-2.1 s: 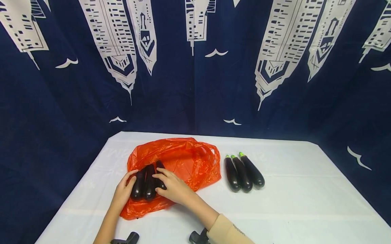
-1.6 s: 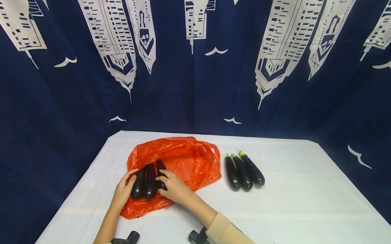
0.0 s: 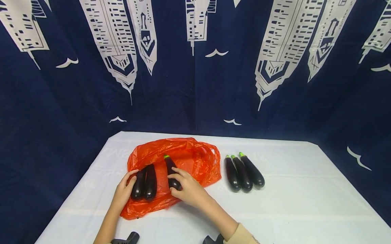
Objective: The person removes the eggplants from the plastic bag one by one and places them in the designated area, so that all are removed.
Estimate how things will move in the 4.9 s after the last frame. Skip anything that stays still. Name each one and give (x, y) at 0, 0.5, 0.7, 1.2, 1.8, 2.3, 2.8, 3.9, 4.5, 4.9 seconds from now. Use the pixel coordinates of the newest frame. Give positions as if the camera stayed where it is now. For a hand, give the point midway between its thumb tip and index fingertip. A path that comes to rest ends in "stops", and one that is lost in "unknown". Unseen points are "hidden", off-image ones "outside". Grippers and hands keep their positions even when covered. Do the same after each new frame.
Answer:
dark purple eggplant: (173, 174) (177, 177) (181, 179) (192, 182) (207, 182) (222, 176) (244, 164) (261, 167) (263, 170) (263, 170)
right hand: (173, 182) (179, 188) (183, 191) (195, 194) (211, 194) (225, 186) (247, 172) (268, 171) (269, 174) (267, 169)

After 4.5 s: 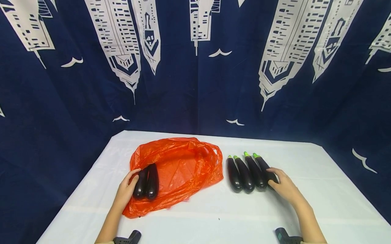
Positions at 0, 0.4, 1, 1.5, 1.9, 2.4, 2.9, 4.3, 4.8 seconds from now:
right hand: (272, 175) (270, 170) (254, 168) (234, 172) (221, 175) (204, 178) (185, 179) (150, 186) (149, 192)

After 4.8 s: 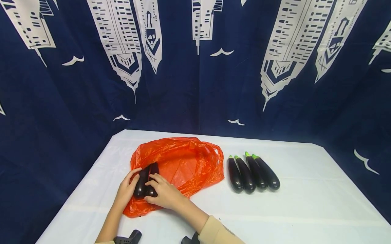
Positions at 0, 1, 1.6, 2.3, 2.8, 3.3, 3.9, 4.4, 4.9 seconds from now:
dark purple eggplant: (153, 180) (162, 180) (169, 180) (183, 180) (197, 180) (211, 179) (228, 177) (247, 167) (272, 164)
right hand: (149, 191) (161, 189) (169, 191) (185, 191) (199, 193) (214, 192) (233, 189) (252, 178) (275, 171)

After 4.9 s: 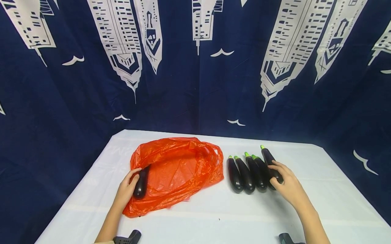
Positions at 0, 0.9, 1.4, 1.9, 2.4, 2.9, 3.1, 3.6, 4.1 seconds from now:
dark purple eggplant: (272, 165) (276, 167) (276, 171) stops
right hand: (275, 171) (282, 171) (280, 177) (276, 175) (251, 176) (232, 181) (224, 182) (205, 184) (191, 187)

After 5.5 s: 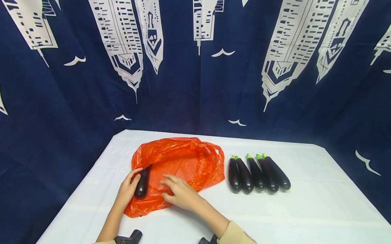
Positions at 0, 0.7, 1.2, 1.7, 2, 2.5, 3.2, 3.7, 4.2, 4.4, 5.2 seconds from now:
dark purple eggplant: (142, 182) (142, 182) (143, 182) (143, 182) (143, 181) (144, 181) (152, 180) (159, 179) (169, 177) (172, 178) (183, 177)
right hand: (164, 188) (150, 187) (145, 187) (142, 186) (144, 185) (144, 188) (153, 188) (160, 188) (169, 187) (173, 187) (185, 189)

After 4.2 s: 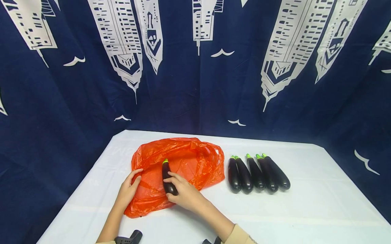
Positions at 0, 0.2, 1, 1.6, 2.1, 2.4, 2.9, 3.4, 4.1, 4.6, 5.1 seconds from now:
dark purple eggplant: (169, 178) (172, 178) (183, 177) (195, 178) (206, 178) (213, 177) (226, 173) (244, 167) (267, 163) (281, 162) (288, 165)
right hand: (169, 188) (173, 188) (185, 189) (197, 190) (208, 190) (216, 188) (231, 185) (249, 175) (273, 168) (287, 165) (294, 167)

